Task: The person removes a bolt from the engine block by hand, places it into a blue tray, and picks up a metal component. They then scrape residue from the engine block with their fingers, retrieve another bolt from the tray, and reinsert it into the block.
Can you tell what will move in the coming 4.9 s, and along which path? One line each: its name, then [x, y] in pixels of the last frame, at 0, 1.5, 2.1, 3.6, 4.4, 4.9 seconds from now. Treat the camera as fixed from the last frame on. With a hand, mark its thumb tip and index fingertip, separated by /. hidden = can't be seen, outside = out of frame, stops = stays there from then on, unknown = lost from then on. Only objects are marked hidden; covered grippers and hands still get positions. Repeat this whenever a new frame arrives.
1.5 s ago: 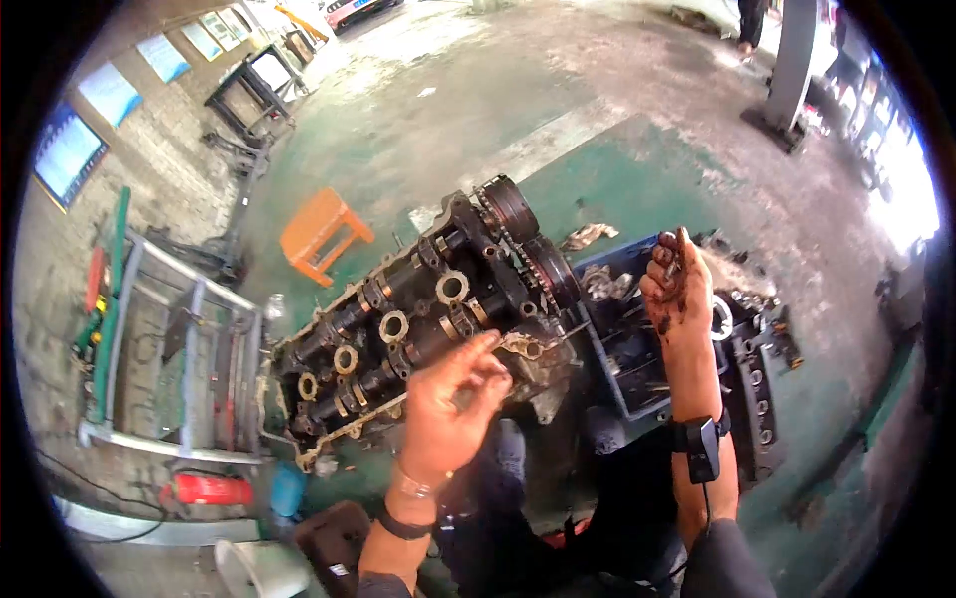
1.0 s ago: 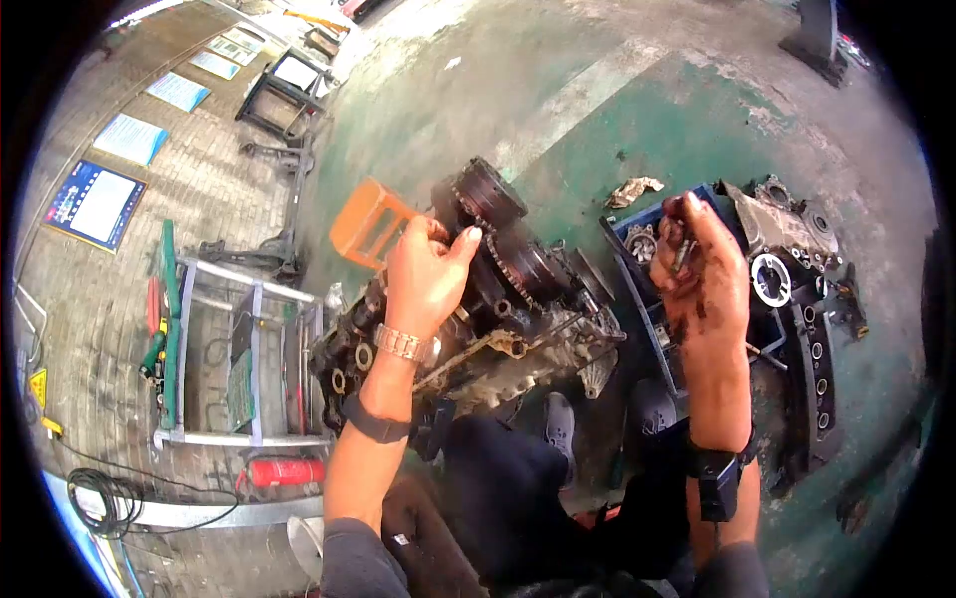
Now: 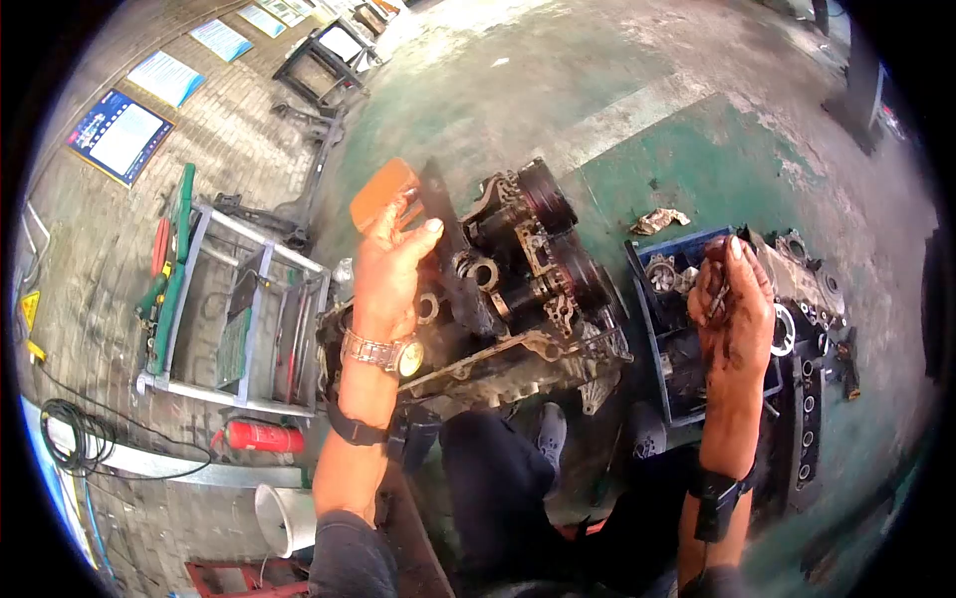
dark metal camshaft bearing cap: [448, 251] [537, 335] [464, 229] [520, 258] [530, 262] [529, 251]
handful of oily bolts: [719, 293] hidden [710, 329] [705, 327] [701, 330] [708, 332]
left hand: [435, 214]/[418, 183] [495, 353]/[492, 294] [476, 214]/[473, 226] [531, 223]/[508, 223] [530, 238]/[502, 232] [533, 261]/[503, 233]
right hand: [732, 237]/[711, 240] [602, 357]/[574, 316] [700, 252]/[674, 239] [695, 255]/[677, 242] [693, 253]/[672, 246] [705, 252]/[682, 247]

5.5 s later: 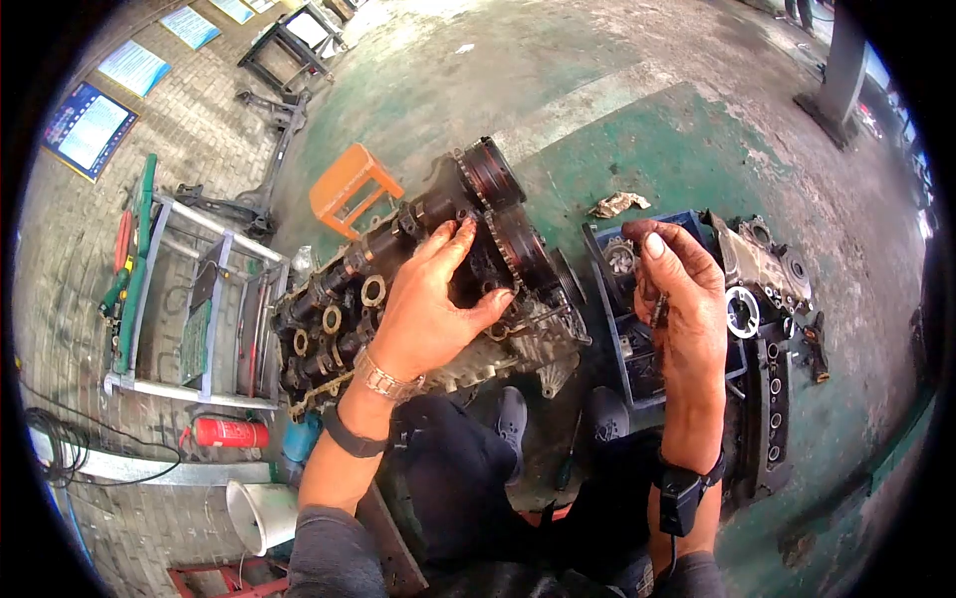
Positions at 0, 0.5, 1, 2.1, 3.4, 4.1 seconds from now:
dark metal camshaft bearing cap: [480, 241] [479, 240] [485, 239] [424, 243] [450, 238] [467, 237]
handful of oily bolts: [659, 309] [641, 312] [676, 292] hidden hidden [710, 277]
left hand: [502, 291]/[466, 217] [499, 292]/[467, 216] [516, 289]/[472, 214] [416, 278]/[419, 257] [453, 284]/[457, 249] [462, 289]/[464, 251]
right hand: [647, 227]/[628, 221] [626, 236]/[609, 228] [685, 220]/[657, 220] [528, 299]/[529, 288] [527, 312]/[532, 298] [728, 220]/[693, 216]

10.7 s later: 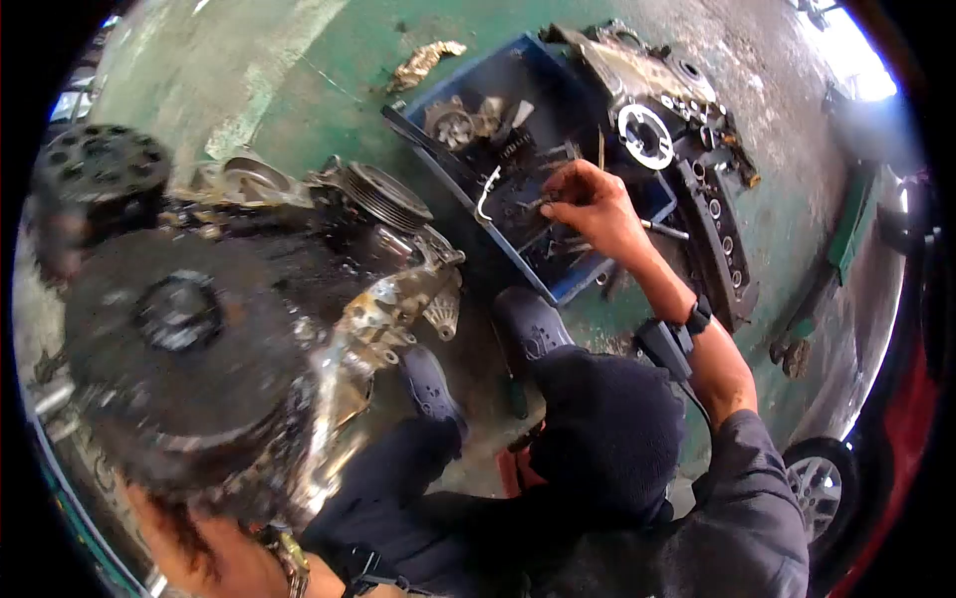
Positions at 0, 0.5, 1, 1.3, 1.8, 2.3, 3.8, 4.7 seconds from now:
dark metal camshaft bearing cap: hidden [93, 388] [90, 405] [85, 414] [90, 424] [93, 422] [139, 444] [125, 445]
steel bolt: [535, 203] [520, 265] [173, 539] [192, 550] hidden hidden hidden [189, 536]
right hand: [548, 206]/[554, 185] [549, 383]/outside [223, 559]/[121, 540] [238, 553]/[132, 537] [207, 571]/[132, 546] [196, 551]/[171, 565] [461, 537]/[458, 487] [502, 546]/[505, 530]

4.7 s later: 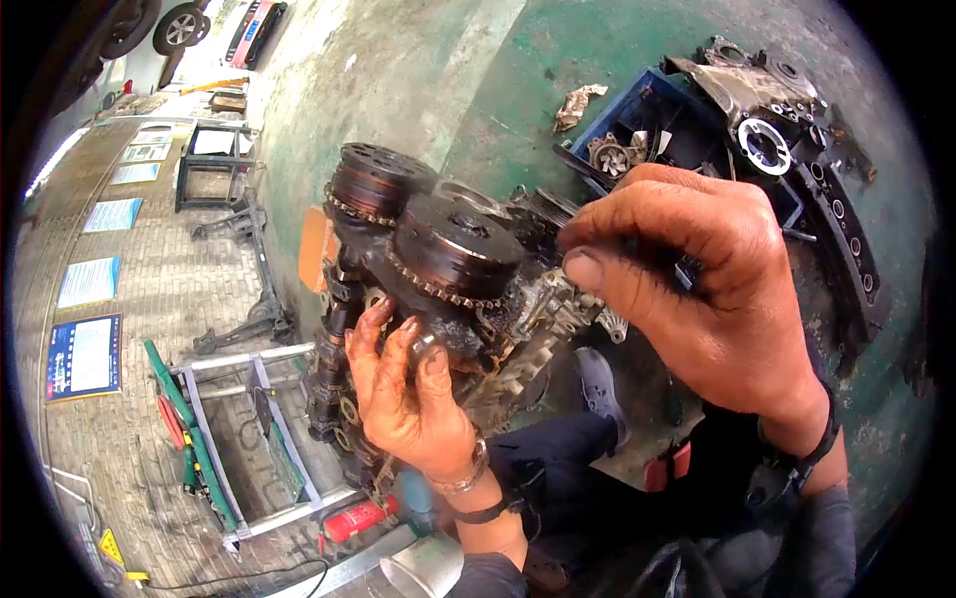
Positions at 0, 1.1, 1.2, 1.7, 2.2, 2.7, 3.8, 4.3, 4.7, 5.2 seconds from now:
dark metal camshaft bearing cap: [400, 292] [444, 228] [460, 210] [484, 150] [481, 140] [484, 142] [492, 142] [490, 141] [492, 141] [491, 133]
steel bolt: [423, 344] [433, 320] [433, 320] hidden hidden hidden [366, 235] hidden hidden hidden
left hand: [443, 340]/[412, 312] [464, 351]/[357, 304] [467, 354]/[368, 307] [461, 350]/[380, 308] [461, 342]/[380, 308] [465, 342]/[371, 307] [466, 336]/[383, 299] [433, 343]/[390, 299] [433, 345]/[394, 302] [459, 337]/[387, 304]
right hand: [594, 259]/[590, 235] [508, 326]/[484, 300] [473, 350]/[430, 324] [435, 333]/[410, 311] [420, 337]/[396, 338] [442, 337]/[393, 330] [349, 239]/[341, 212] [369, 251]/[360, 224] [356, 259]/[353, 234] [368, 239]/[350, 221]

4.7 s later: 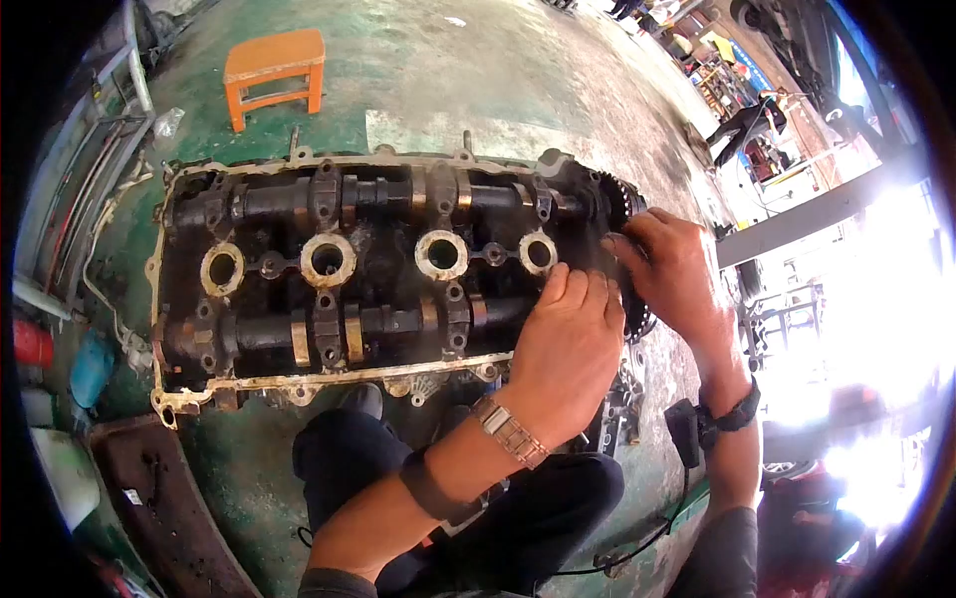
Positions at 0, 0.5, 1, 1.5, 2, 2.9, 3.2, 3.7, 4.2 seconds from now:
dark metal camshaft bearing cap: [589, 250] [592, 247] [588, 246] [589, 246] [607, 237] [594, 207] [589, 210] [593, 202] [603, 258]
left hand: [607, 337]/[607, 290] [604, 344]/[607, 286] [605, 342]/[607, 285] [605, 339]/[607, 286] [606, 329]/[602, 299] [613, 326]/[606, 296] [489, 277]/[469, 266] [477, 307]/[473, 287] [172, 247]/[167, 244]

